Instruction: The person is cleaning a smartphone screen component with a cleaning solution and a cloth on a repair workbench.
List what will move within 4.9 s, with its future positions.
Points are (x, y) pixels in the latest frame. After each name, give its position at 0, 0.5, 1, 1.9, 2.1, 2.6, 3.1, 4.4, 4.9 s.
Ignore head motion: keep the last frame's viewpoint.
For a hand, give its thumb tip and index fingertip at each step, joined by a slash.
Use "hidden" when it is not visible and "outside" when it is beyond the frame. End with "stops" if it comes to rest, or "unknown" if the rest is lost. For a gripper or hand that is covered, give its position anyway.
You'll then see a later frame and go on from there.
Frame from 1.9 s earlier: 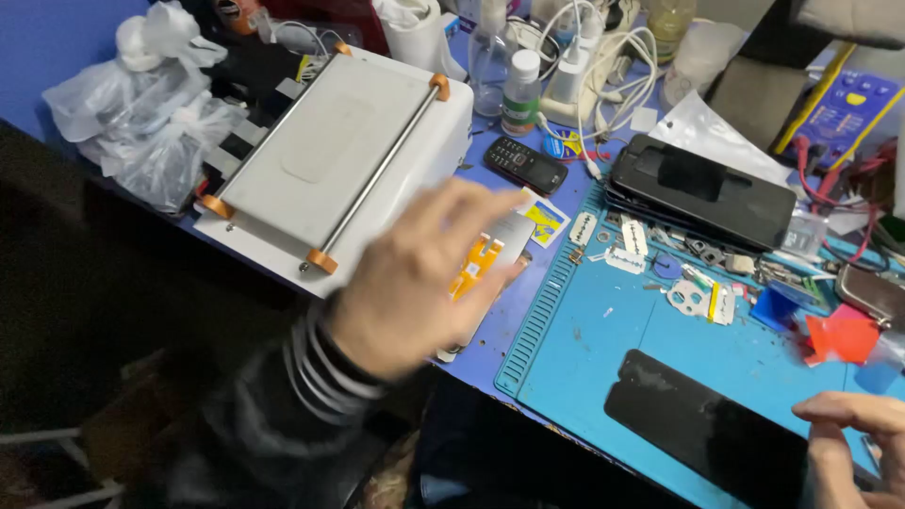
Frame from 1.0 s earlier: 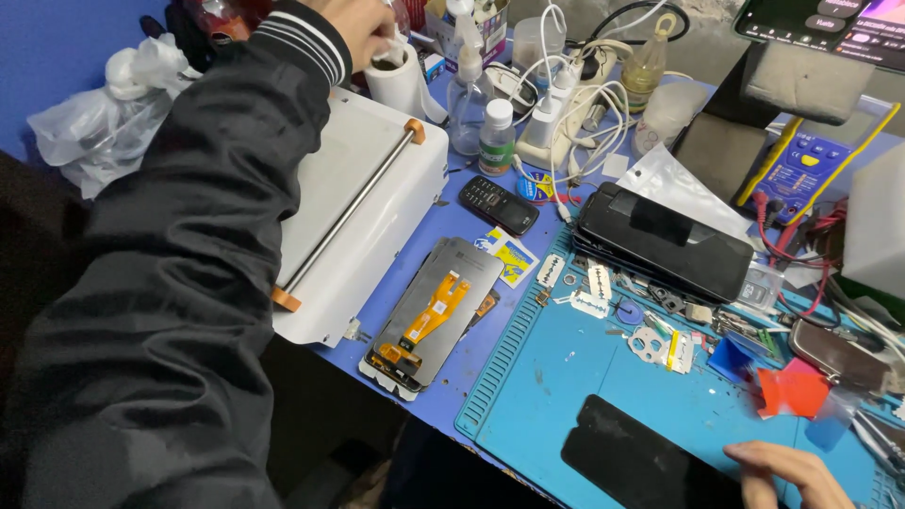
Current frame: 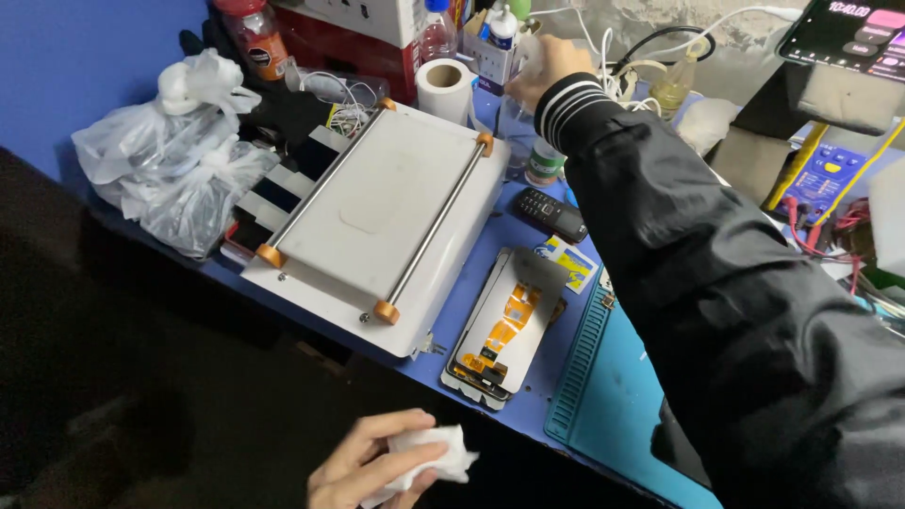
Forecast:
white cleaning cloth: (428, 455) (427, 496) outside outside outside outside outside (455, 491) (571, 498)
clear spray bottle: (519, 110) (660, 384) outside outside outside outside outside hidden (527, 91)
left hand: (438, 467)/(447, 448) (421, 465)/(428, 469) (347, 504)/(357, 425) outside/(389, 466) outside/(369, 460) outside/(494, 436) outside/(549, 471) (446, 469)/(450, 460) unknown
right hand: (510, 86)/(540, 53) (689, 363)/(672, 282) outside outside/(488, 483) outside/(518, 470) outside/(529, 461) outside unknown

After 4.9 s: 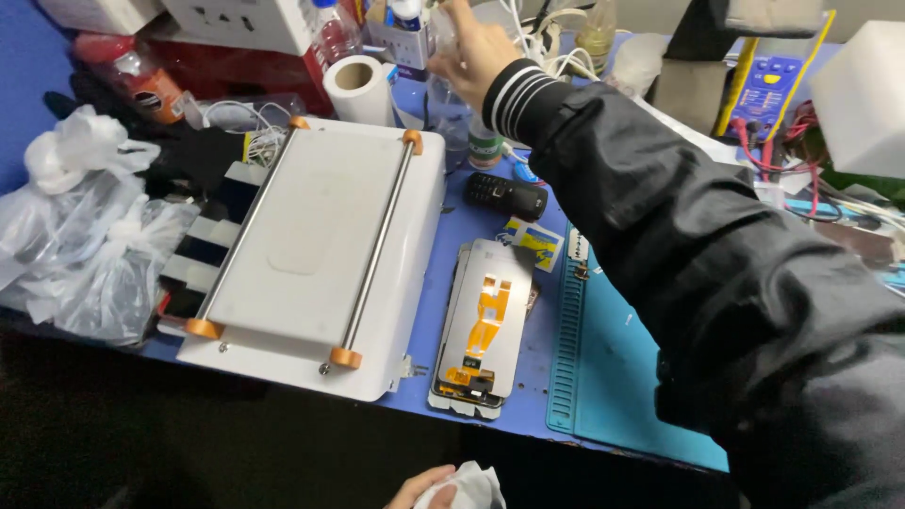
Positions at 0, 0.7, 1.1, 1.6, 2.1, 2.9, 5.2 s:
white cleaning cloth: outside (747, 504) outside outside outside outside hidden
clear spray bottle: (447, 88) (507, 102) stops
black smartphone screen panel: (736, 396) (736, 396) (736, 396) (736, 396) (736, 396) (810, 449) (673, 382)
right hand: (433, 62)/(439, 9) outside/(743, 487) outside outside outside outside unknown

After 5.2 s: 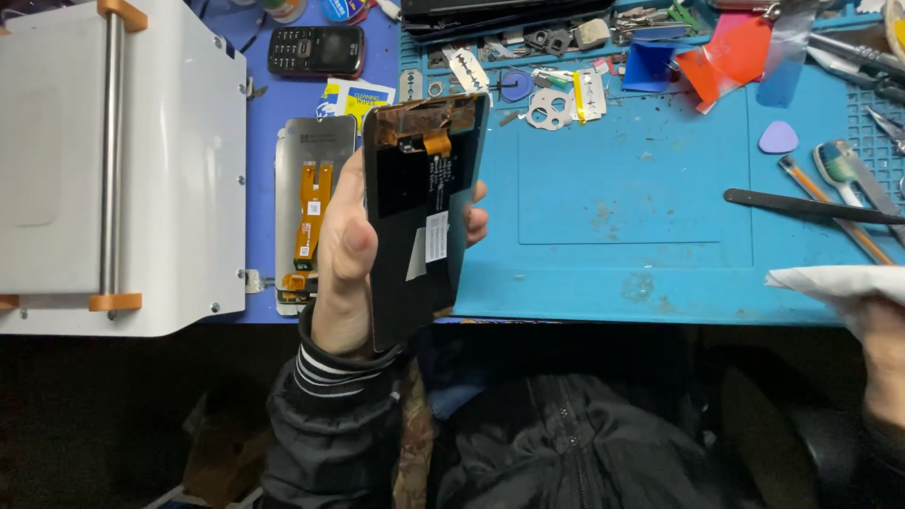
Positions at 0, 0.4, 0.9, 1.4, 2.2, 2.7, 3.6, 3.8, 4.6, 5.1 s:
white cleaning cloth: hidden hidden hidden (841, 311) (798, 252) (760, 274) (621, 282) (611, 251) (600, 271) (572, 292)
black smartphone screen panel: (421, 219) (414, 244) (447, 272) (501, 266) (555, 264) stops
left hand: (364, 235)/(411, 137) (441, 306)/(375, 162) (488, 315)/(458, 199) (533, 313)/(513, 189) (599, 291)/(540, 148) (608, 305)/(553, 180) (609, 305)/(564, 197) (607, 313)/(567, 198) (565, 312)/(501, 206) (559, 311)/(510, 212)

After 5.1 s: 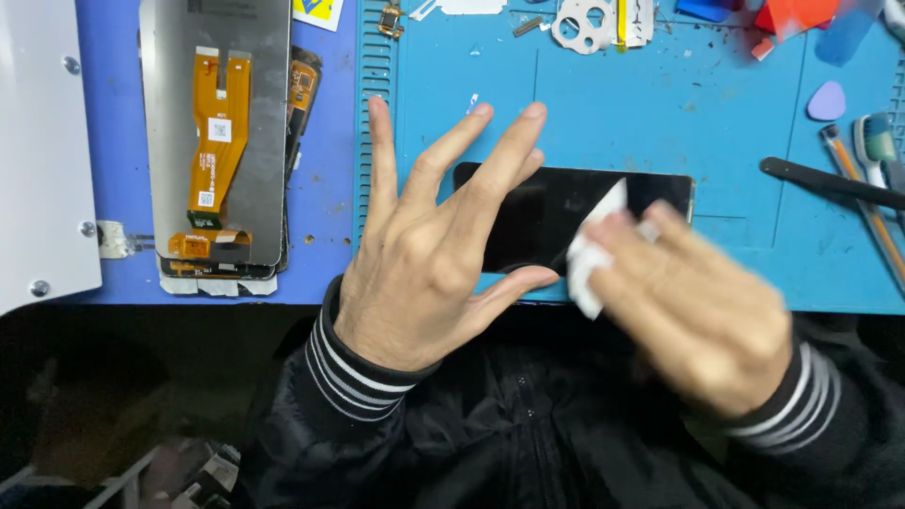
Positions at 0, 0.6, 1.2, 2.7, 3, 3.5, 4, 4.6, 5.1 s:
white cleaning cloth: (593, 250) (569, 255) (558, 247) (589, 192) (533, 222) (520, 243) (538, 198) (504, 222) (498, 188)
left hand: (567, 270)/(532, 136) (570, 292)/(528, 137) (587, 321)/(527, 138) (584, 317)/(522, 136) (584, 317)/(514, 133) (532, 311)/(441, 163) (532, 303)/(424, 163) (528, 299)/(431, 166) (537, 297)/(429, 161)
right hand: (637, 267)/(625, 231) (602, 284)/(581, 252) (593, 277)/(584, 239) (587, 270)/(557, 224) (585, 264)/(558, 214) (555, 279)/(530, 237) (548, 270)/(516, 224) (538, 260)/(502, 222) (524, 270)/(487, 216)

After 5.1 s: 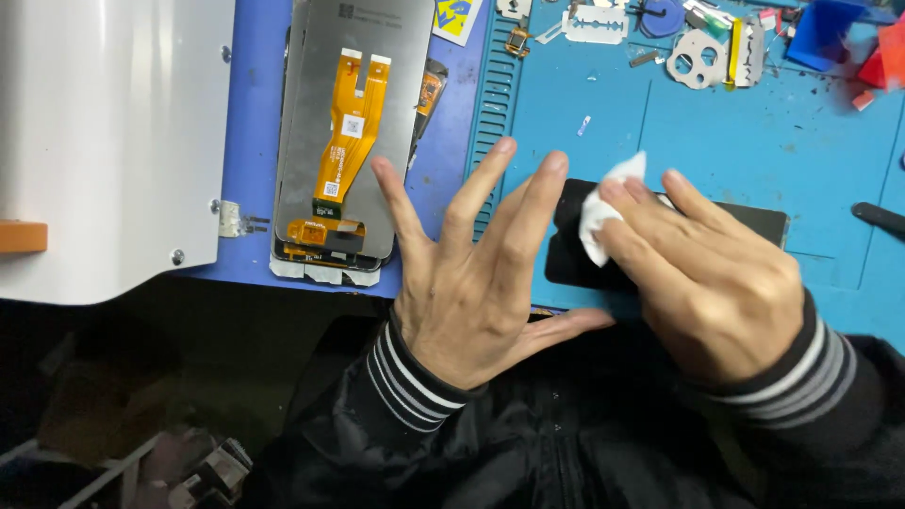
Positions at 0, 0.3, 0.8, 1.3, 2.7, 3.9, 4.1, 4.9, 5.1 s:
white cleaning cloth: (605, 209) (569, 222) (581, 226) (591, 198) (568, 193) (566, 278) (567, 264) (635, 271) (648, 266)
left hand: (625, 317)/(551, 177) (621, 319)/(550, 180) (626, 320)/(546, 177) (625, 322)/(551, 176) (625, 326)/(551, 177) (629, 334)/(574, 169) (628, 339)/(573, 171) (637, 340)/(568, 166) (641, 340)/(569, 168)
right hand: (625, 289)/(589, 234) (610, 281)/(581, 226) (609, 274)/(579, 228) (622, 277)/(583, 219) (603, 259)/(567, 214) (604, 325)/(573, 278) (619, 325)/(581, 268) (662, 339)/(619, 280) (686, 315)/(648, 270)

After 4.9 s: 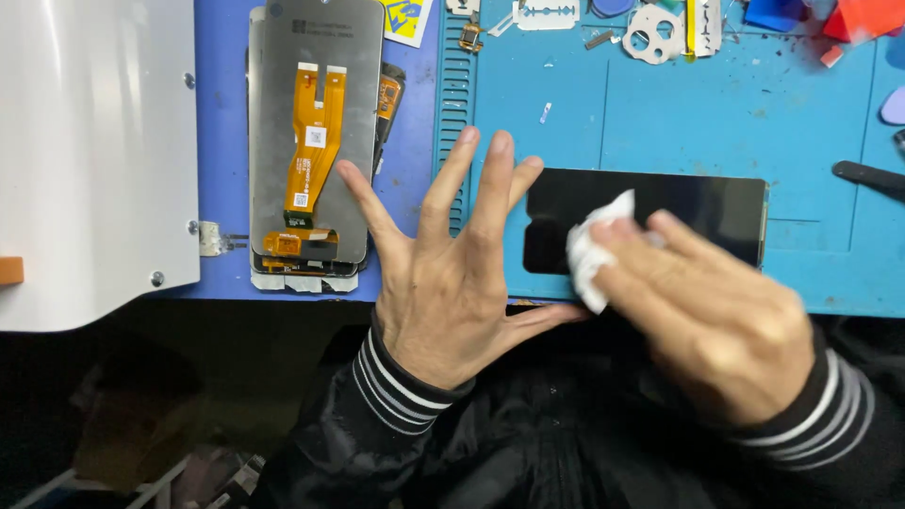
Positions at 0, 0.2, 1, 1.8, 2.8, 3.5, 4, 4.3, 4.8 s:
white cleaning cloth: (594, 250) (608, 245) (726, 181) (783, 234) (797, 196) (780, 237) (712, 275) (700, 282) (649, 289)
left hand: (606, 318)/(519, 156) (611, 318)/(521, 157) (607, 265)/(535, 143) (682, 271)/(675, 142) (698, 277)/(691, 135) (723, 363)/(697, 134) (694, 345)/(675, 156) (708, 349)/(678, 159) (708, 339)/(669, 162)
right hand: (624, 314)/(581, 261) (648, 289)/(608, 248) (720, 259)/(694, 213) (821, 268)/(767, 217) (810, 270)/(777, 221) (769, 324)/(734, 269) (759, 334)/(720, 281) (747, 345)/(702, 293) (713, 363)/(661, 301)

